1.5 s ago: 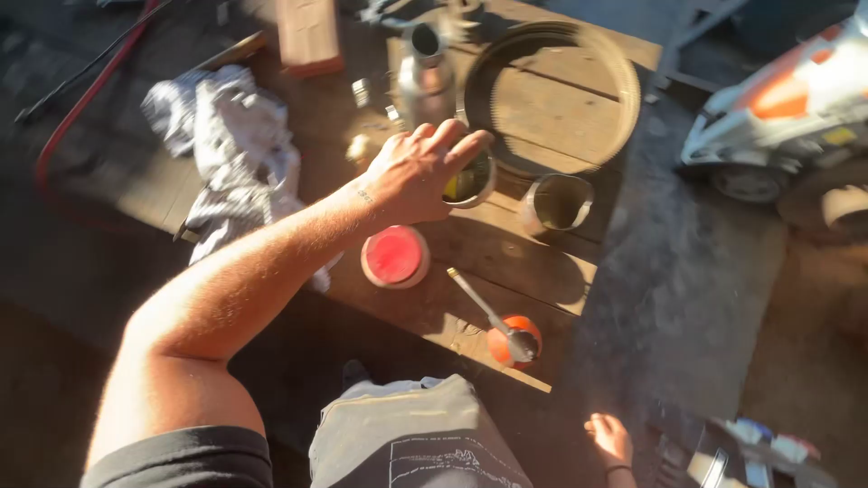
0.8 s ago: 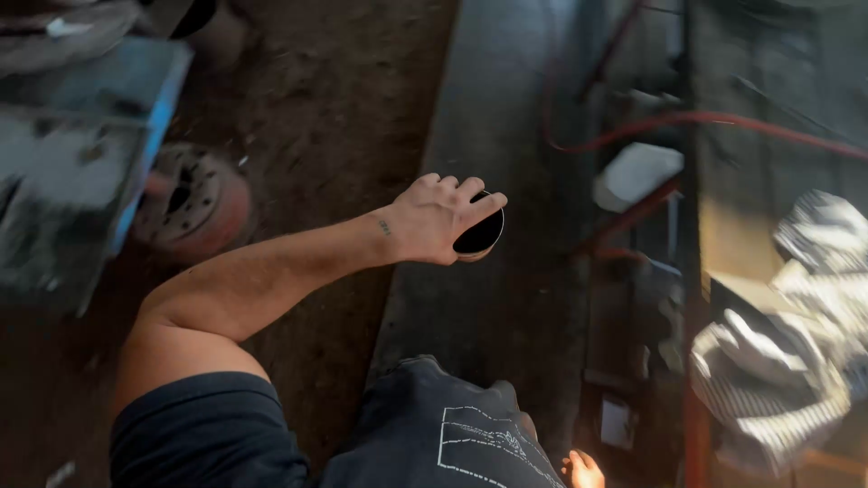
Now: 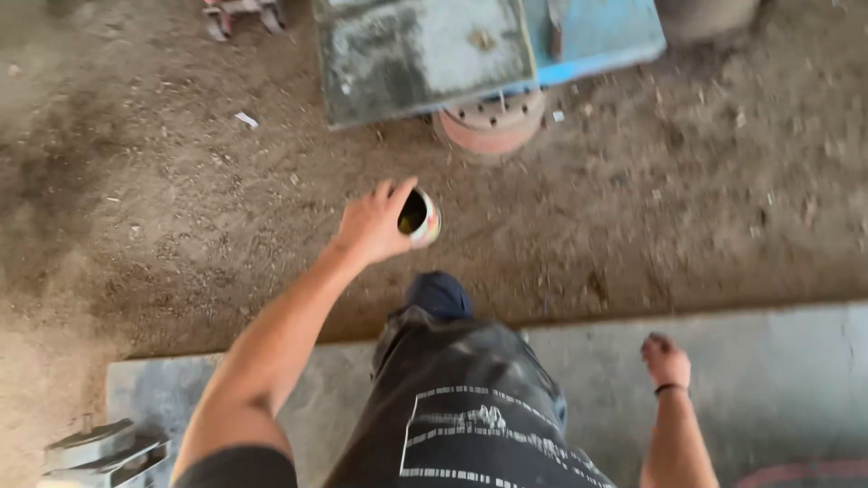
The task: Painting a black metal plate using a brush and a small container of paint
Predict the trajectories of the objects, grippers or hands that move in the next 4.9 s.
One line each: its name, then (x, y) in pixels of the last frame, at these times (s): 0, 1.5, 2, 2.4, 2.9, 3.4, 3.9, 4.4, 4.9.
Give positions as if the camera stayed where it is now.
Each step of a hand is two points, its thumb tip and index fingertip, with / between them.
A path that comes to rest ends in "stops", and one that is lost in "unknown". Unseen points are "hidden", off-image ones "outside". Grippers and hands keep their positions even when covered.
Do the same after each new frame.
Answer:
small paint can with pinched spout: (418, 218) (577, 15) (572, 17) (580, 19) (522, 76) (500, 117) (496, 122) (540, 97) (538, 93)
yellow-handled paintbrush: (406, 224) hidden (573, 25) outside outside (567, 56) outside outside (533, 23)
putty knife with brown handle: (556, 30) outside outside stops
left hand: (419, 239)/(413, 183) (588, 30)/outside (552, 43)/(539, 15) (595, 40)/(557, 13) (545, 85)/(491, 79) (528, 124)/(469, 126) (527, 123)/(464, 132) (573, 96)/(509, 115) (568, 86)/(504, 110)
right hand: (647, 340)/(648, 339) (620, 22)/(616, 2) (581, 45)/(568, 25) (596, 9)/(596, 1) outside (593, 59)/(593, 53) outside outside (555, 18)/(557, 16)

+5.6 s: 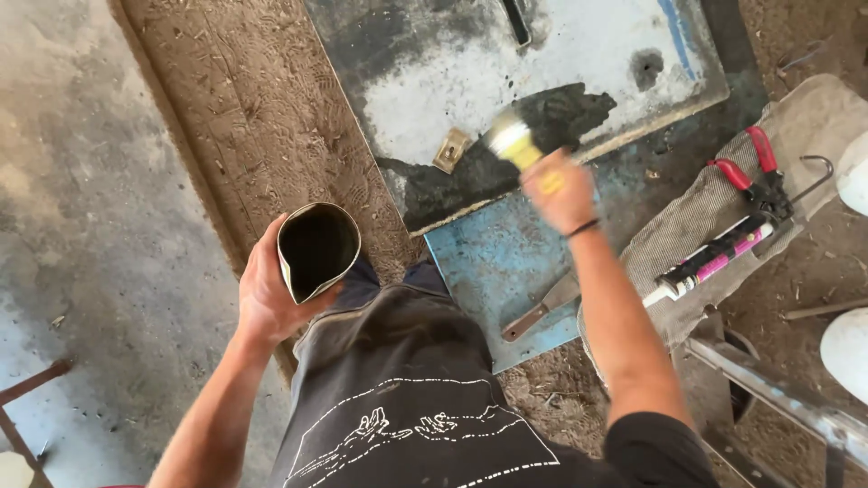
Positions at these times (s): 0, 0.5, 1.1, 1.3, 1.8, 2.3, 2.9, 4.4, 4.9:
small paint can with pinched spout: (319, 251) (317, 248) (321, 252) (324, 257) (334, 248) (367, 227) (379, 209) (388, 183) (385, 178)
yellow-handled paintbrush: (523, 153) (553, 112) (474, 132) (484, 113) (484, 126) (511, 165) (521, 176) (439, 238) (442, 228)
left hand: (339, 291)/(281, 217) (338, 288)/(279, 216) (340, 294)/(283, 222) (344, 298)/(287, 225) (349, 289)/(301, 216) (370, 275)/(340, 197) (385, 253)/(353, 180) (384, 226)/(365, 156) (384, 222)/(360, 151)
right hand: (526, 180)/(529, 177) (559, 123)/(561, 126) (490, 149)/(497, 147) (487, 127)/(495, 128) (507, 139)/(511, 139) (514, 185)/(520, 187) (521, 197)/(526, 201) (450, 267)/(456, 263) (452, 254)/(457, 251)

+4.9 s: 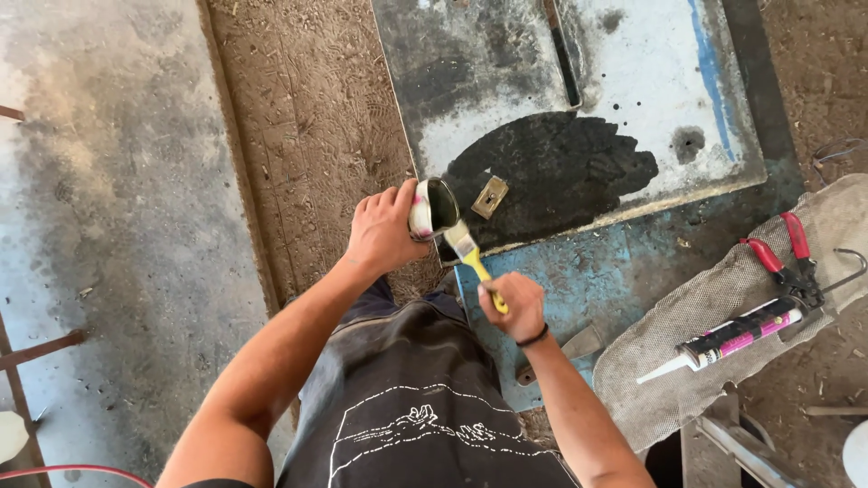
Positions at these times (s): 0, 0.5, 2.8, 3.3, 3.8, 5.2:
small paint can with pinched spout: (433, 209) (378, 208) (304, 233) (294, 224) (250, 197) (356, 74)
yellow-handled paintbrush: (475, 263) (470, 238) hidden hidden hidden (570, 111)
left hand: (424, 248)/(414, 181) (393, 253)/(355, 183) (319, 269)/(282, 208) (312, 259)/(276, 202) (265, 231)/(239, 173) (354, 118)/(346, 38)
right hand: (481, 290)/(485, 288) (471, 261)/(480, 265) unknown

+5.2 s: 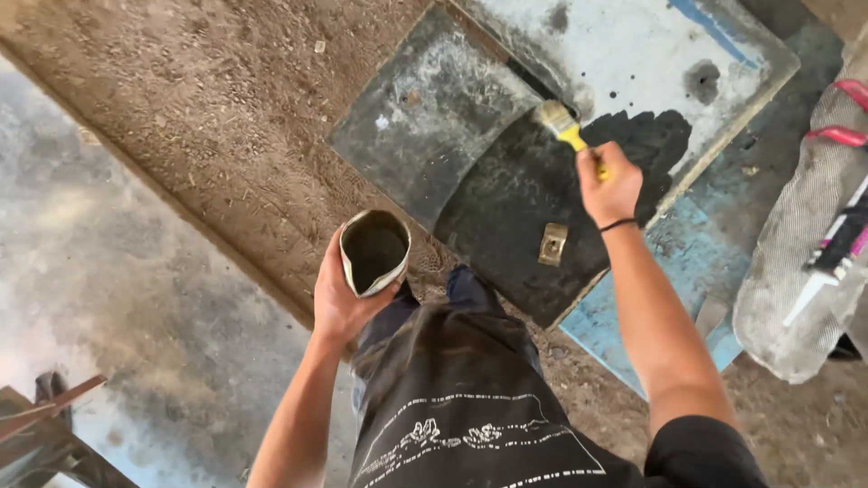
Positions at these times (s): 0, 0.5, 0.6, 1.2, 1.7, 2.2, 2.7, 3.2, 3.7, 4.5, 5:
small paint can with pinched spout: (374, 252) (302, 217) (287, 210) (241, 207) (248, 209) (297, 231) (300, 212) (286, 217) (280, 224) (281, 219) (278, 228)
yellow-handled paintbrush: (571, 137) (481, 202) (428, 223) (410, 189) (352, 208) (310, 254) (404, 244) (424, 188) (418, 190) (475, 203) (510, 143)
left hand: (400, 293)/(344, 227) (314, 256)/(276, 183) (300, 252)/(261, 178) (252, 249)/(217, 176) (253, 250)/(226, 175) (296, 259)/(275, 190) (304, 239)/(273, 176) (304, 255)/(246, 191) (313, 267)/(238, 204) (316, 262)/(234, 194) (318, 266)/(232, 201)
right hand: (564, 168)/(574, 175) (488, 219)/(496, 224) (447, 243)/(455, 243) (412, 233)/(422, 216) (355, 235)/(361, 223) (311, 262)/(314, 251) (418, 245)/(416, 245) (435, 197)/(436, 192) (433, 216)/(432, 209) (499, 205)/(505, 205) (516, 183)/(526, 192)

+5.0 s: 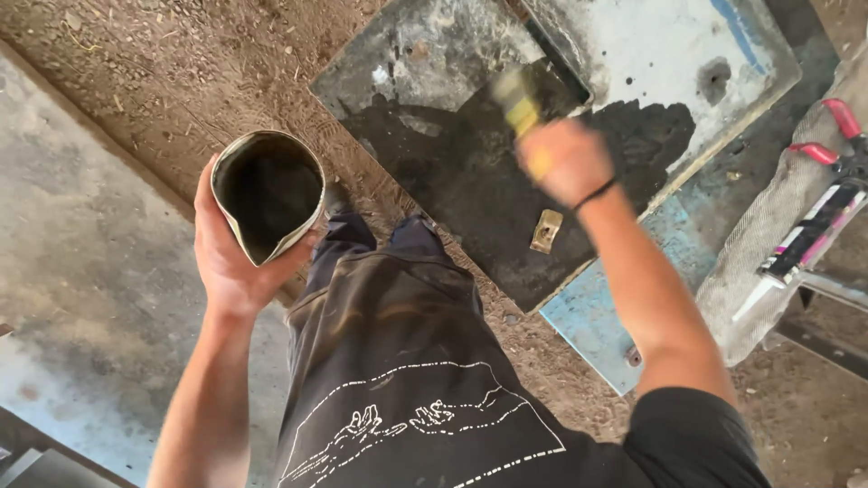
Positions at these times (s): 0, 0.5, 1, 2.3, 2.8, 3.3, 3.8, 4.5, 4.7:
small paint can with pinched spout: (269, 195) (293, 181) (300, 176) (259, 187) (213, 175) (173, 180) (200, 189) (231, 217) (223, 213)
yellow-handled paintbrush: (523, 117) (503, 124) (449, 171) (502, 15) (404, 59) outside (432, 123) (378, 69) (348, 122)
left hand: (314, 243)/(211, 158) (332, 231)/(240, 142) (337, 225)/(250, 133) (293, 238)/(206, 155) (245, 227)/(157, 140) (204, 233)/(116, 147) (228, 235)/(149, 151) (263, 257)/(183, 184) (261, 260)/(176, 190)
right hand: (524, 162)/(534, 172) (521, 138)/(533, 144) (471, 191)/(470, 183) (477, 56)/(488, 54) (422, 77)/(429, 69) (451, 39)/(464, 32) (436, 144)/(436, 137) (375, 115)/(378, 100) (367, 157)/(365, 142)

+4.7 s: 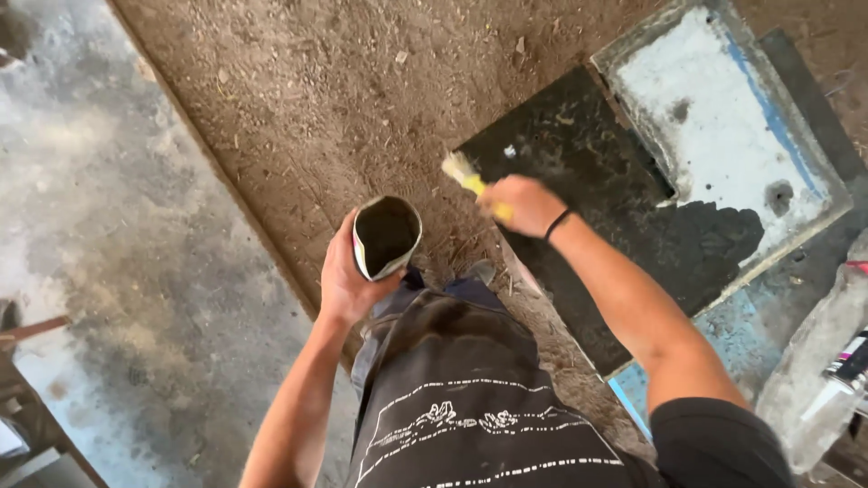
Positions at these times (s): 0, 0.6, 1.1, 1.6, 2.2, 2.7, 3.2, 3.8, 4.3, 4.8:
small paint can with pinched spout: (387, 236) (412, 218) (402, 209) (421, 234) (411, 221) (428, 214) (456, 218) (542, 225) (585, 251) (597, 272)
yellow-handled paintbrush: (475, 184) (513, 231) (532, 255) (454, 235) (572, 233) (598, 203) (696, 242) (715, 334) (720, 346) (710, 322)
left hand: (405, 280)/(357, 212) (424, 262)/(383, 188) (413, 251)/(374, 178) (417, 278)/(412, 197) (414, 254)/(390, 184) (423, 249)/(412, 176) (451, 258)/(445, 178) (538, 268)/(549, 192) (568, 290)/(593, 229) (586, 313)/(598, 225)
right hand: (484, 214)/(484, 202) (511, 248)/(516, 241) (532, 269)/(533, 260) (447, 243)/(446, 232) (578, 239)/(574, 232) (602, 213)/(604, 205) (692, 252)/(694, 250) (729, 346)/(725, 347) (720, 358)/(716, 364) (695, 341)/(699, 340)

